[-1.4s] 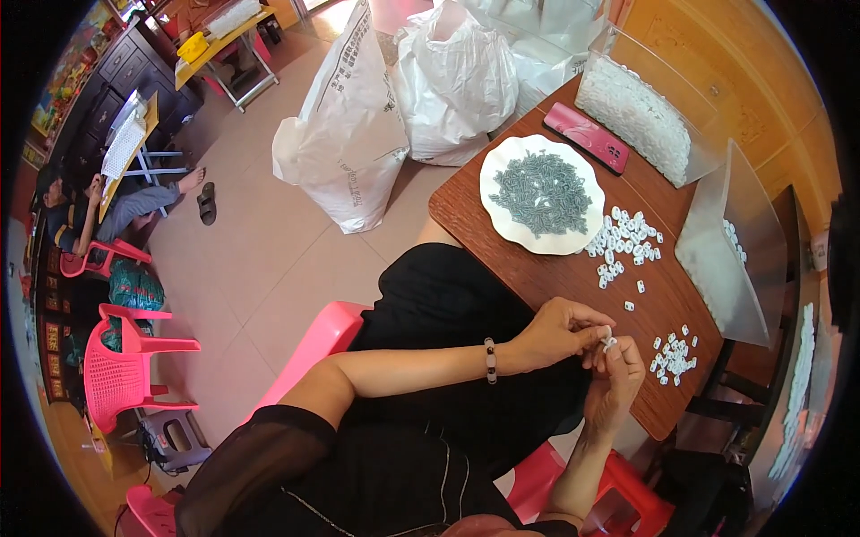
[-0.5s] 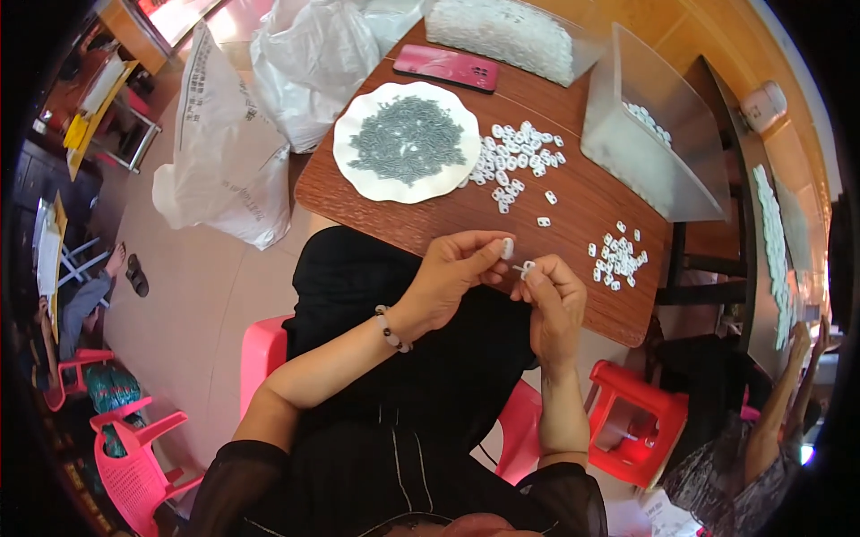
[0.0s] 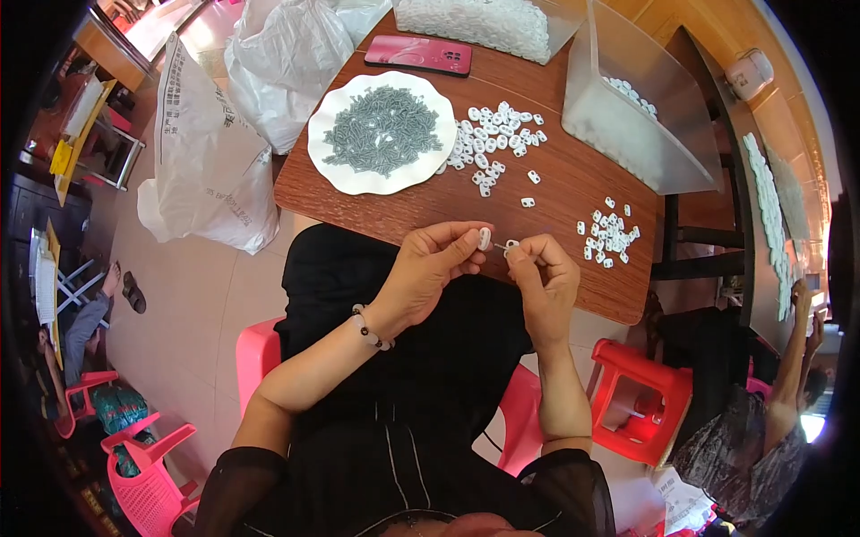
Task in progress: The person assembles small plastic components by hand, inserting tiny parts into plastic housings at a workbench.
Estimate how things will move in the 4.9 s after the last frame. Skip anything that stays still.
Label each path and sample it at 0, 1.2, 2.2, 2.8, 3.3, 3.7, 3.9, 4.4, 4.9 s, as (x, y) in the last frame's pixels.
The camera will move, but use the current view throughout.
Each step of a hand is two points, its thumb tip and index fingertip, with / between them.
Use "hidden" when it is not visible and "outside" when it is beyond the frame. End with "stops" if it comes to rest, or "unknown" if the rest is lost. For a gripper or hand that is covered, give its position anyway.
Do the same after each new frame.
white plastic housing with two holes: (484, 239) (486, 242) (493, 243) (500, 247) (505, 253) (507, 254) (510, 257) (511, 259) (513, 267)
small white plastic insert: (511, 247) (497, 242) (500, 253) (505, 257) (509, 261) (510, 263) (512, 266) (511, 267) (512, 274)
left hand: (475, 235)/(489, 229) (480, 240)/(491, 231) (479, 236)/(497, 236) (488, 243)/(498, 241) (496, 247)/(503, 254) (497, 248)/(501, 256) (500, 251)/(502, 259) (503, 253)/(510, 261) (505, 264)/(511, 270)
right hand: (515, 250)/(515, 261) (498, 248)/(503, 258) (503, 263)/(511, 241) (502, 266)/(510, 232) (503, 270)/(505, 241) (498, 270)/(501, 228) (501, 275)/(497, 233) (498, 280)/(496, 239) (498, 285)/(496, 246)

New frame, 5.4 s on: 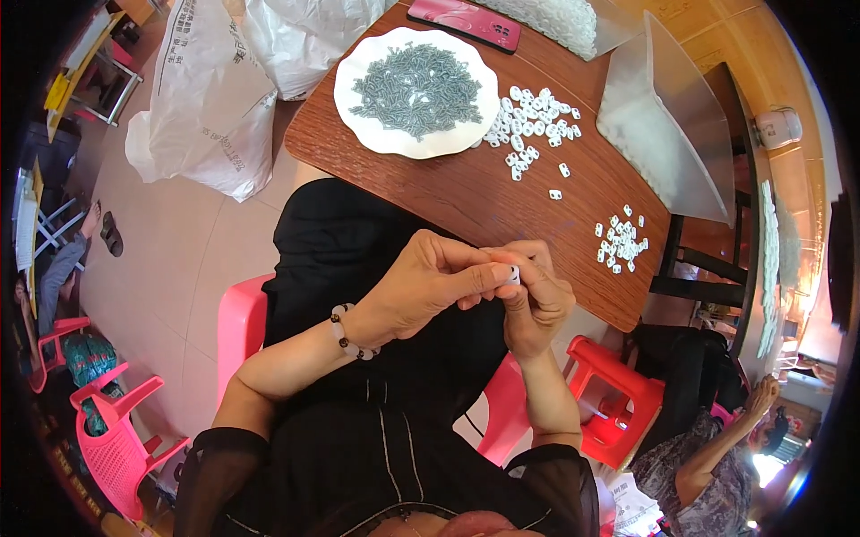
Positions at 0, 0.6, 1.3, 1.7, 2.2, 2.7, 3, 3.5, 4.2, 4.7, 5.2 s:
white plastic housing with two holes: (513, 274) (513, 273) (517, 239) (520, 232) (519, 231) (517, 230) (518, 229) (514, 228) (611, 196) hidden hidden
left hand: (505, 271)/(514, 272) (505, 270)/(505, 279) (503, 238)/(514, 249) (507, 230)/(517, 238) unknown
right hand: (498, 286)/(496, 254) (504, 286)/(486, 247) (525, 251)/(494, 218) (538, 244)/(503, 201) (532, 240)/(498, 210) (531, 237)/(498, 210) (532, 236)/(501, 203) (538, 237)/(499, 202) (618, 200)/(612, 174) (713, 140)/(720, 137) (559, 191)/(564, 182)

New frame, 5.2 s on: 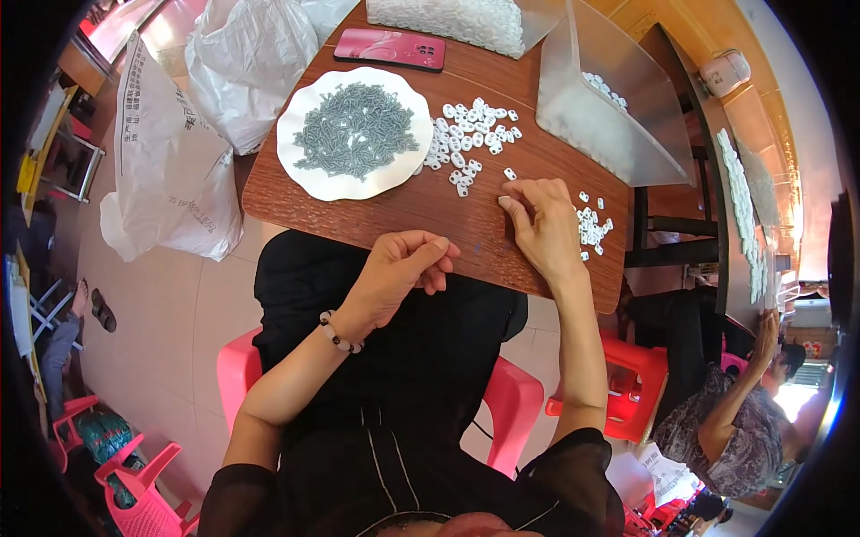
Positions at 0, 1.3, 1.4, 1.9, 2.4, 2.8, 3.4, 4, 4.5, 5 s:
small white plastic insert: (504, 200) (473, 249) (472, 251) (468, 257) (484, 253) (472, 248) (471, 247) (475, 229) (391, 126) hidden
left hand: (443, 240)/(455, 255) (472, 256)/(469, 253) (471, 256)/(468, 254) (454, 245)/(461, 255) (423, 207)/(426, 190) (349, 151)/(344, 145) (362, 149)/(353, 147) (358, 122)/(355, 129) (369, 120)/(364, 119) (367, 125)/(363, 126)
right hand: (511, 200)/(514, 190) (481, 253)/(477, 241) (480, 256)/(476, 243) (473, 265)/(478, 247) (489, 248)/(487, 248) (476, 250)/(475, 248) (475, 250)/(475, 247) (479, 226)/(474, 219) (401, 127)/(394, 132) (387, 128)/(384, 135)

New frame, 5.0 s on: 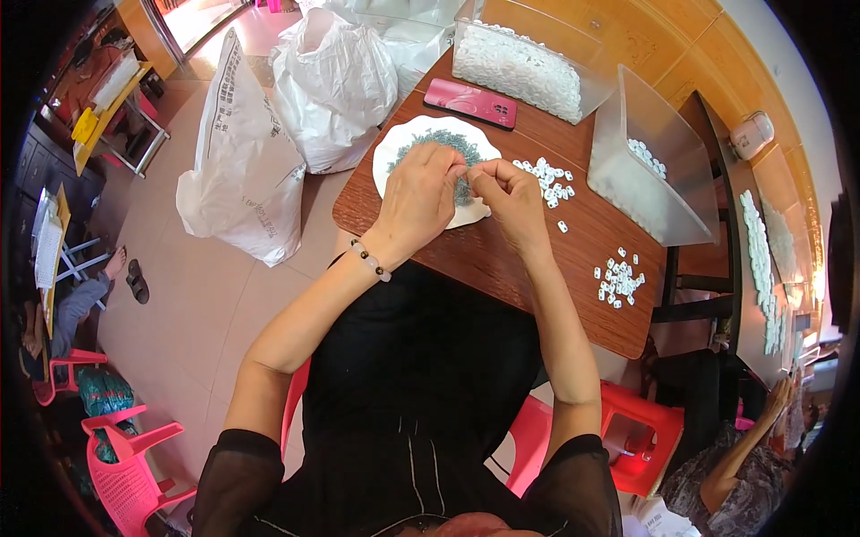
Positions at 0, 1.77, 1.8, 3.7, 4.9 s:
left hand: (460, 168)/(456, 168) (517, 252)/(516, 254) (516, 251)/(516, 255) (505, 252)/(503, 251) (501, 253)/(503, 253)
right hand: (473, 173)/(468, 179) (527, 258)/(533, 251) (527, 258)/(532, 251) (521, 247)/(524, 242) (519, 243)/(517, 235)

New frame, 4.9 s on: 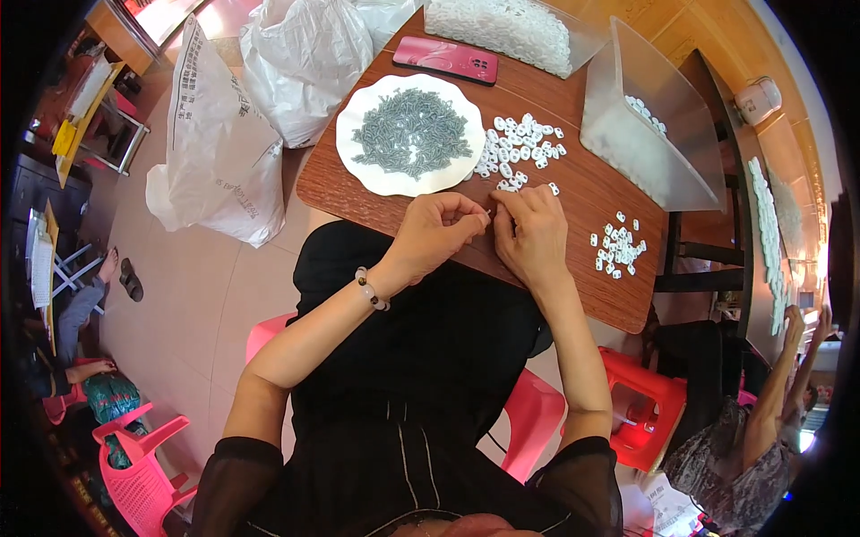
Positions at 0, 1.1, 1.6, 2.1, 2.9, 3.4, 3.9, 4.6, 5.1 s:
tiny metal spring: (488, 212) hidden hidden (502, 238) (501, 245) hidden hidden hidden hidden
left hand: (484, 220)/(486, 220) (489, 243)/(488, 245) (493, 234)/(492, 239) (494, 239)/(494, 242) (496, 246)/(494, 248) (496, 243)/(492, 247) stops
right hand: (505, 209)/(502, 199) (502, 241)/(503, 235) (508, 243)/(509, 231) (518, 241)/(514, 239) (514, 245)/(513, 252) (516, 244)/(517, 253) (512, 246)/(513, 254) stops

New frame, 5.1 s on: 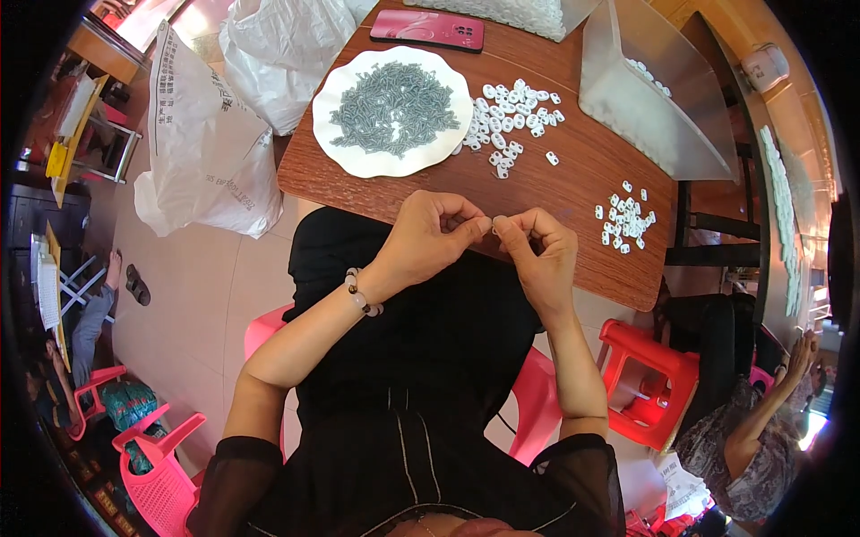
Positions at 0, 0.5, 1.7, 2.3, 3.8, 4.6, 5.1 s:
small white plastic insert: (496, 223) (507, 220) (503, 223) (498, 221) (500, 221) (529, 212) (586, 217)
tiny metal spring: hidden (495, 219) hidden hidden hidden (520, 206) (579, 211)
left hand: (486, 224)/(482, 229) (486, 206)/(488, 221) (490, 217)/(492, 227) (492, 219)/(493, 225) (493, 217)/(494, 222) (486, 200)/(495, 202) (551, 175)/(550, 154)
right hand: (502, 223)/(503, 233) (513, 218)/(510, 227) (510, 221)/(507, 229) (507, 221)/(504, 229) (508, 221)/(507, 229) (537, 210)/(532, 220) (596, 216)/(591, 226)

